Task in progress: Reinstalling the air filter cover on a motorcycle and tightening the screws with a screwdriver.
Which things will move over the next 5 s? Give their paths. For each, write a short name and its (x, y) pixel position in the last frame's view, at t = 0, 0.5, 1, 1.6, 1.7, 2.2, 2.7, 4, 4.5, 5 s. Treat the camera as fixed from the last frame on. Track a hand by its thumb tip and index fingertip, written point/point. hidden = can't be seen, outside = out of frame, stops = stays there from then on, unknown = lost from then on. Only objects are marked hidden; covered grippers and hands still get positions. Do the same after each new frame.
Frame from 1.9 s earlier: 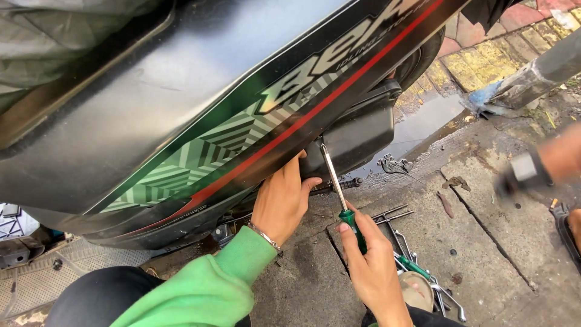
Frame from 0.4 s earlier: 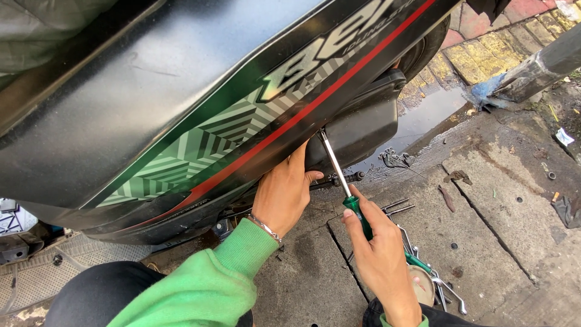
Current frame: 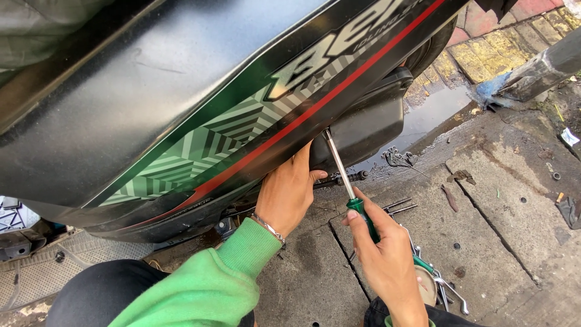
left hand: (318, 172)/(311, 130) (321, 171)/(312, 129) (324, 172)/(315, 146) (337, 176)/(343, 192) (335, 173)/(348, 184) (340, 180)/(350, 196) (340, 174)/(353, 188) (348, 171)/(360, 182) stops
right hand: (353, 213)/(348, 190) (341, 226)/(338, 193) (348, 220)/(348, 194) (356, 218)/(359, 204) (357, 216)/(358, 206) (355, 216)/(351, 209) (355, 232)/(358, 210) (354, 230)/(350, 220) (350, 230)/(370, 227) (360, 227)/(358, 230)

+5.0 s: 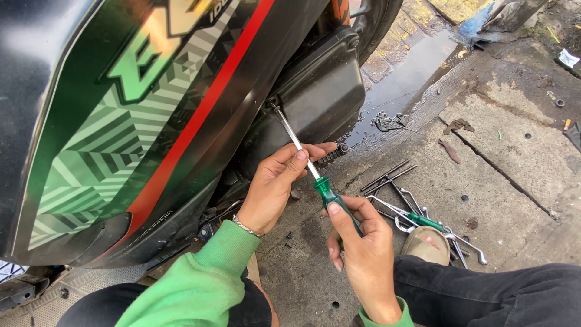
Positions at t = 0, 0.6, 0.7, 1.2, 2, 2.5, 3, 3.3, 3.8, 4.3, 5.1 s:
left hand: (306, 153)/(324, 157) (303, 149)/(311, 167) (304, 148)/(311, 167) (302, 145)/(322, 155) (302, 146)/(320, 156) (302, 147)/(323, 152) (308, 151)/(326, 154) (309, 150)/(326, 155) (305, 150)/(323, 153) (303, 143)/(313, 158) (300, 139)/(322, 149)
right hand: (334, 206)/(334, 209) (320, 238)/(328, 202) (326, 237)/(340, 205) (339, 228)/(346, 202) (351, 206)/(330, 200) (333, 217)/(339, 193) (337, 214)/(339, 190) (340, 209)/(335, 189) (347, 199)/(322, 192) (327, 224)/(331, 190) (352, 250)/(356, 212)

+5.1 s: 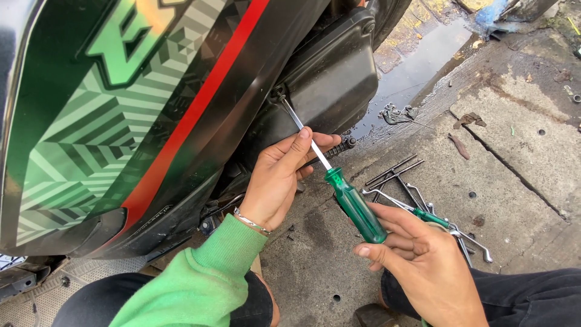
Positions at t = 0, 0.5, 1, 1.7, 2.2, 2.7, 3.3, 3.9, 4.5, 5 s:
left hand: (308, 131)/(331, 142) (308, 132)/(330, 143) (309, 132)/(332, 144) (309, 132)/(332, 144) (309, 133)/(331, 145) (309, 132)/(331, 145) (308, 133)/(331, 145) (319, 143)/(330, 150) (319, 136)/(330, 146) (315, 135)/(330, 145)
right hand: (359, 250)/(365, 209) (361, 248)/(354, 215) (364, 245)/(354, 209) (365, 246)/(354, 209) (367, 244)/(349, 214) (369, 241)/(348, 217) (373, 237)/(352, 240) (380, 230)/(361, 252) (359, 234)/(353, 233) (361, 237)/(338, 232)

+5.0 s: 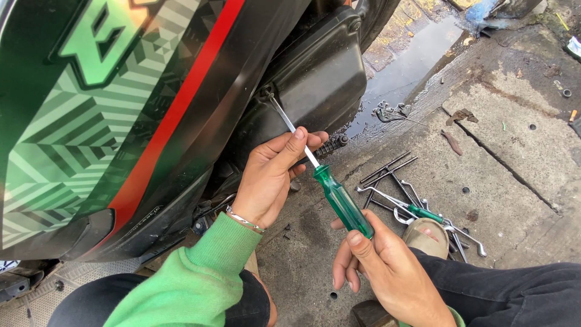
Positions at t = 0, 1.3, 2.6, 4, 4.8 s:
right hand: (350, 232)/(329, 229) (368, 196)/(336, 227) (332, 221)/(342, 194) (329, 223)/(334, 204) (347, 210)/(338, 215)

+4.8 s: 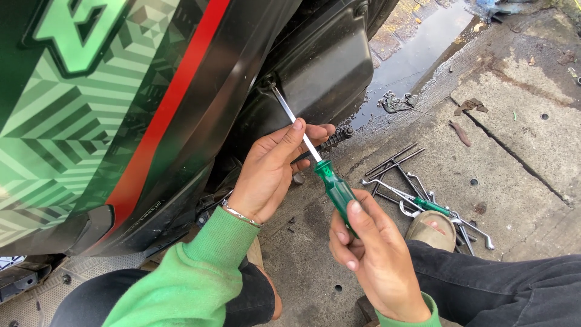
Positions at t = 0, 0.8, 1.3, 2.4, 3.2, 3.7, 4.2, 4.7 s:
left hand: (302, 123)/(324, 135) (300, 119)/(317, 138) (296, 117)/(313, 135) (297, 118)/(316, 132) (306, 124)/(323, 130) (309, 125)/(324, 126) (305, 122)/(319, 129) (302, 121)/(318, 133)
right hand: (352, 205)/(342, 210) (336, 218)/(344, 184) (336, 241)/(347, 179) (345, 234)/(326, 196) (393, 203)/(324, 191) (359, 207)/(340, 199) (332, 213)/(342, 190) (331, 212)/(322, 209)

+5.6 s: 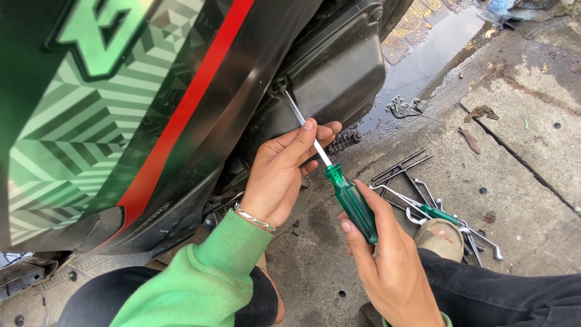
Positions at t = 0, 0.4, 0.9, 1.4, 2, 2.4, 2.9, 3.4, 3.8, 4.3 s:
left hand: (313, 123)/(330, 135) (313, 123)/(330, 135) (313, 124)/(331, 136) (312, 122)/(330, 135) (310, 122)/(329, 134) (310, 120)/(328, 133) (290, 142)/(344, 158) (306, 139)/(337, 148) (295, 140)/(333, 134) (315, 144)/(325, 121)
right hand: (349, 226)/(356, 187) (347, 225)/(352, 186) (349, 222)/(344, 191) (358, 214)/(340, 216) (357, 215)/(344, 197) (353, 239)/(356, 197) (354, 231)/(356, 196) (355, 228)/(355, 195) (365, 218)/(350, 201) (361, 213)/(346, 217)

